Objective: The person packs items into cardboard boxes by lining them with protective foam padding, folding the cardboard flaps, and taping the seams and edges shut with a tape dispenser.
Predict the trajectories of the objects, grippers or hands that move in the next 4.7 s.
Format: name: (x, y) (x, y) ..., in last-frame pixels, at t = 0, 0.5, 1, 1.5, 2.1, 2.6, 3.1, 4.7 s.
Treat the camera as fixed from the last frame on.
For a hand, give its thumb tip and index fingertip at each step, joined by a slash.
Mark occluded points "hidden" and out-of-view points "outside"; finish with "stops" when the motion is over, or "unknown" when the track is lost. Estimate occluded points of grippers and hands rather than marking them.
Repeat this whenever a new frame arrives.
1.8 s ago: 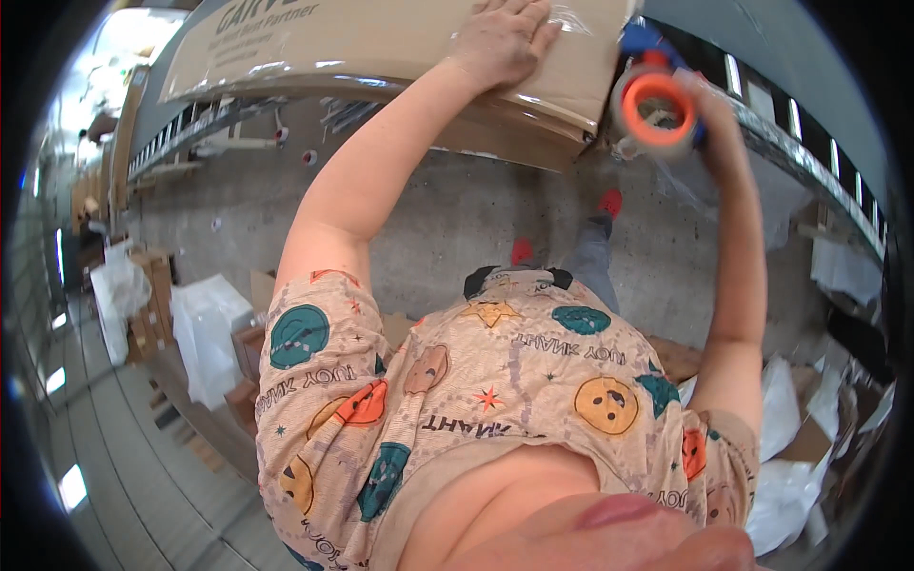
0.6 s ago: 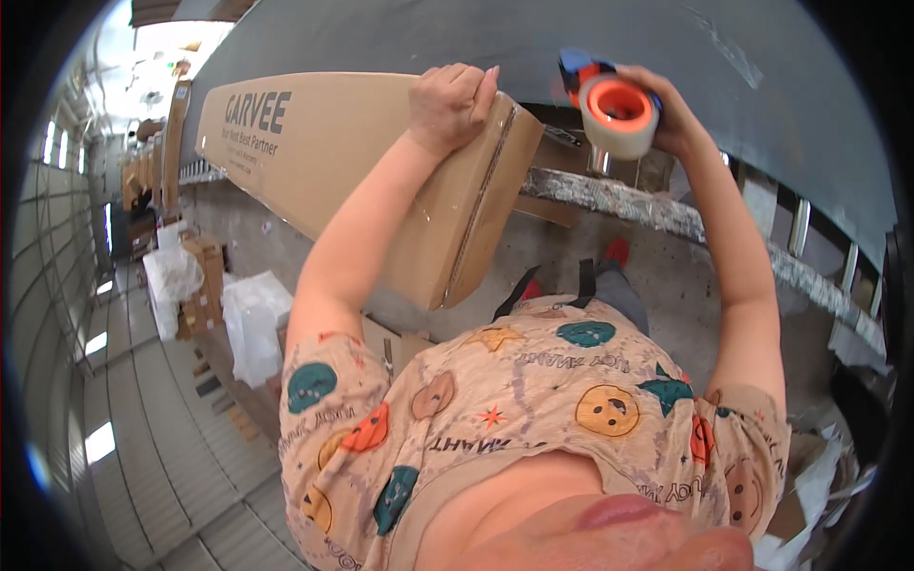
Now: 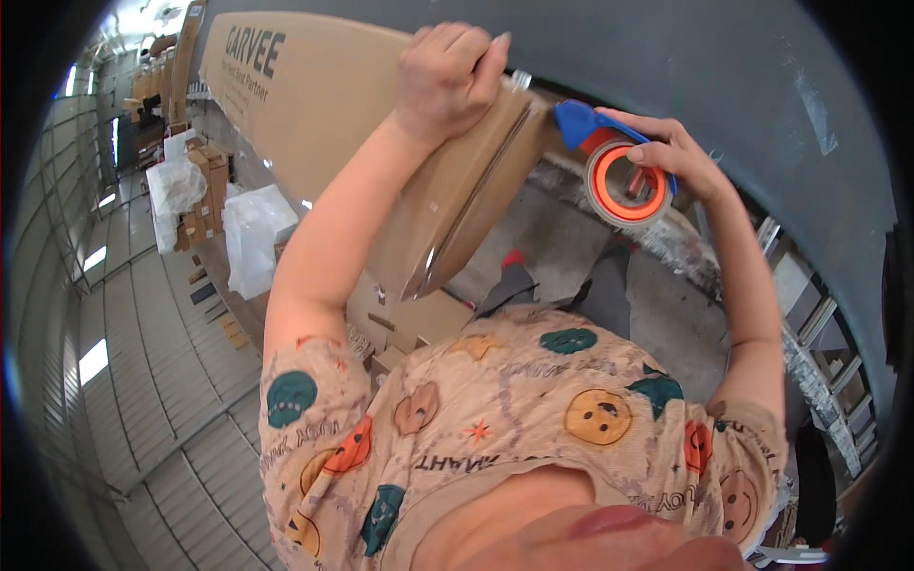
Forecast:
blue and orange tape dispenser: (623, 168) (564, 273) (494, 236) (430, 223) (224, 70) (241, 18) stops
long closed GARVEE cardboard box: (357, 136) (395, 75) (441, 17) (441, 17) (441, 17) (441, 17) (353, 2) (360, 6)
right hand: (636, 150)/(602, 114) (584, 260)/(606, 221) (503, 216)/(514, 183) (432, 216)/(443, 185) (232, 37)/(242, 33) outside (281, 54)/(287, 44) (264, 77)/(264, 60)

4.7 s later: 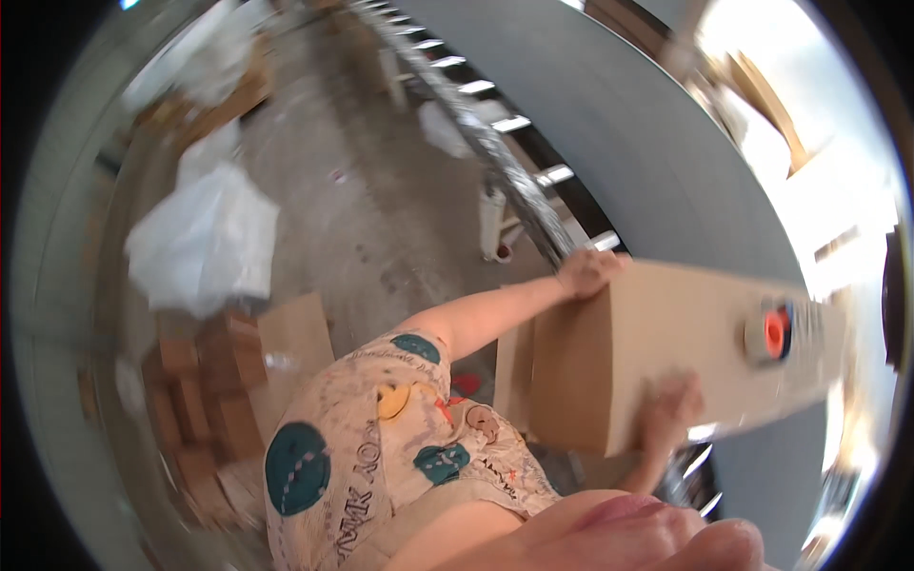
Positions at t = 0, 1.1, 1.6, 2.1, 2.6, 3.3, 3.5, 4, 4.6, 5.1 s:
blue and orange tape dispenser: (771, 333) (771, 333) (771, 333) (771, 333) (771, 333) (771, 333) (771, 333) (771, 333) (707, 315) (546, 503)
long closed GARVEE cardboard box: (678, 350) (686, 354) (688, 348) (676, 345) (615, 367) (648, 366) (654, 364) (677, 358) (655, 345) (649, 372)
left hand: (618, 270)/(619, 268) (577, 409)/(635, 404) (575, 408)/(627, 404) (585, 390)/(620, 390) (567, 407)/(614, 400) (562, 384)/(620, 377) (562, 379)/(620, 376) unknown
right hand: (660, 387)/(686, 378) (621, 460)/(645, 448) (616, 460)/(633, 439) (602, 463)/(624, 450) (528, 456)/(518, 440) (593, 435)/(579, 425) (575, 427)/(574, 423) (655, 386)/(686, 382) (715, 333)/(720, 344) (544, 509)/(561, 495)

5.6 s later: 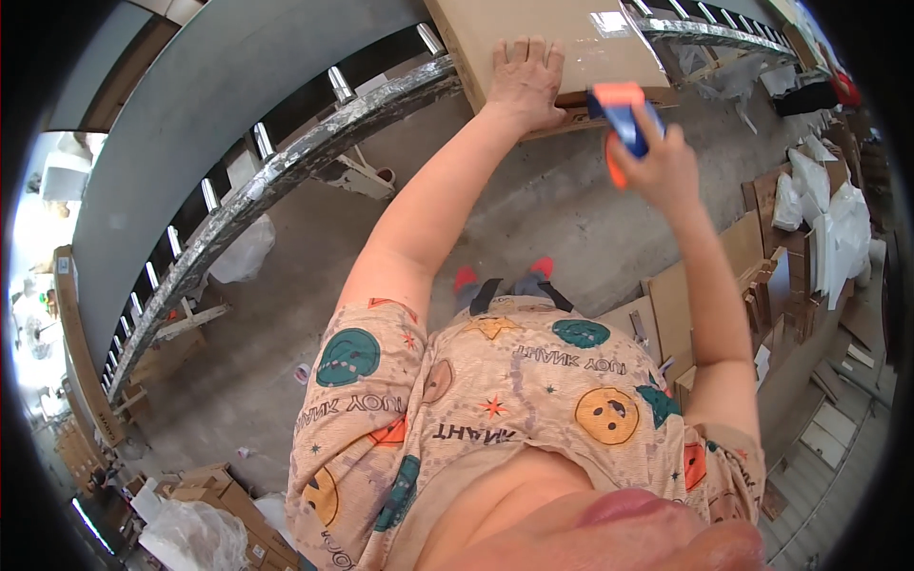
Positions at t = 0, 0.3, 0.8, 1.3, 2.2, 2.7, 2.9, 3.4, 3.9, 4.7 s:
blue and orange tape dispenser: (624, 131) (593, 153) (688, 110) (647, 152) (464, 116) (584, 220) (640, 174) (618, 122) (588, 143) (432, 240)
long closed GARVEE cardboard box: (550, 50) (550, 37) (509, 41) (525, 58) (508, 9) outside (535, 10) (594, 7) (489, 24) (468, 30)
left hand: (565, 110)/(559, 42) (554, 117)/(604, 65) (453, 74)/(426, 75) (461, 83)/(462, 82) (612, 149)/(633, 109) (648, 101)/(656, 86) (644, 70)/(628, 58) (623, 41)/(613, 30) (618, 40)/(616, 32) (444, 178)/(477, 167)
right hand: (613, 145)/(634, 108) (594, 142)/(606, 127) (709, 97)/(689, 91) (685, 137)/(666, 126) (493, 105)/(497, 91) (614, 205)/(599, 202) (675, 163)/(655, 157) (647, 100)/(626, 96) (615, 152)/(621, 133) (445, 231)/(448, 210)

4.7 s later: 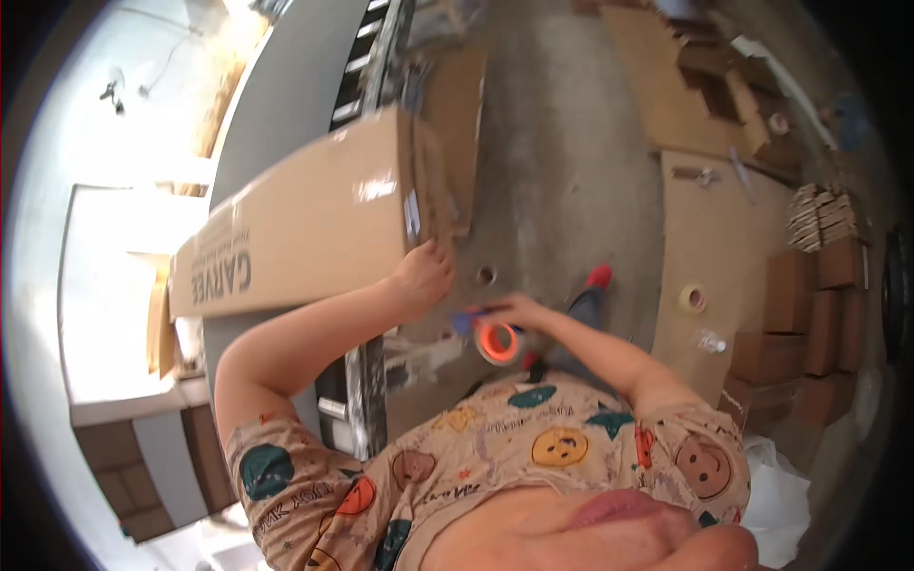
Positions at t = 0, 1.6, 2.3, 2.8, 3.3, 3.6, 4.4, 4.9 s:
blue and orange tape dispenser: (493, 337) (655, 74) (629, 42) (620, 22) outside outside outside outside
left hand: (436, 300)/(442, 268) outside unknown
right hand: (483, 323)/(471, 310) (656, 74)/(652, 77) (621, 36)/(623, 44) (621, 21)/(617, 28) outside outside outside (577, 12)/(576, 16)

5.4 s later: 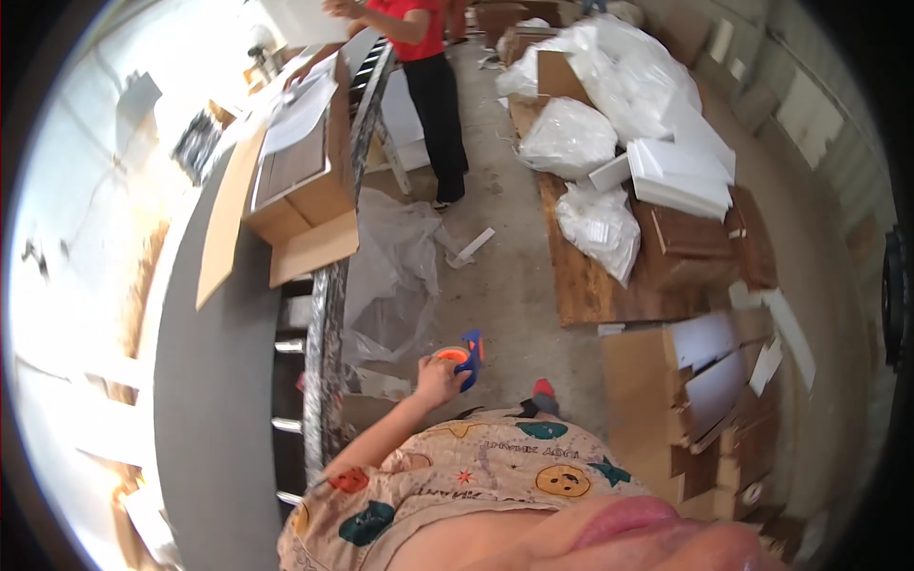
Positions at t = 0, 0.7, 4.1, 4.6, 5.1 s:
blue and orange tape dispenser: (458, 360) (397, 354) (241, 444) stops
left hand: (467, 374)/(455, 370) (418, 372)/(406, 366) unknown
right hand: (593, 430)/(594, 430) (600, 396)/(602, 397) (635, 78)/outside unknown

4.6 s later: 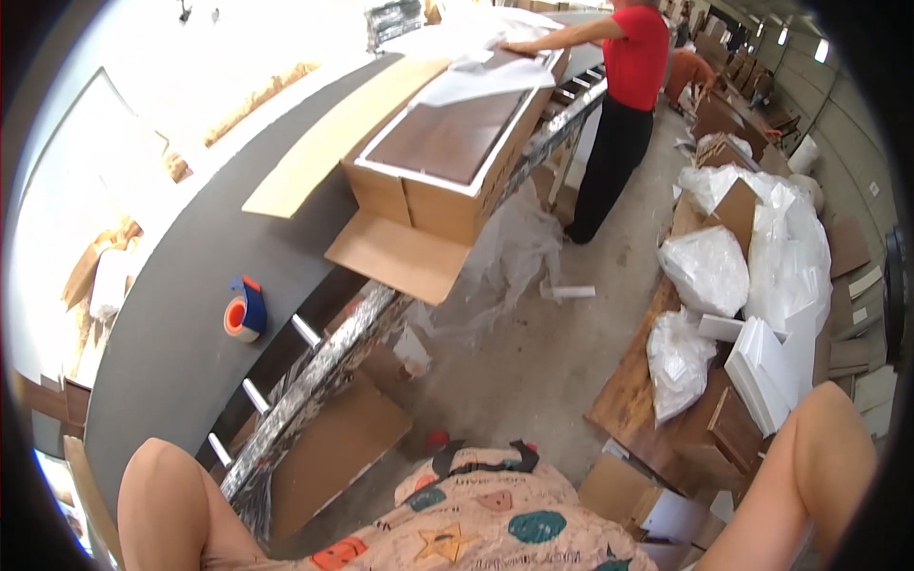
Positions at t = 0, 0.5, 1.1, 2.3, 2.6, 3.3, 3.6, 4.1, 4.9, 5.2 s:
blue and orange tape dispenser: (246, 311) (246, 311) (243, 349) (611, 405) (599, 352) (589, 315) (614, 300) (648, 332) (639, 271) (630, 273)
open cardboard box with panels and foam: (450, 143) (450, 143) (450, 143) (433, 157) (428, 162) (433, 141) (435, 153) (464, 132) (454, 134) (463, 113)

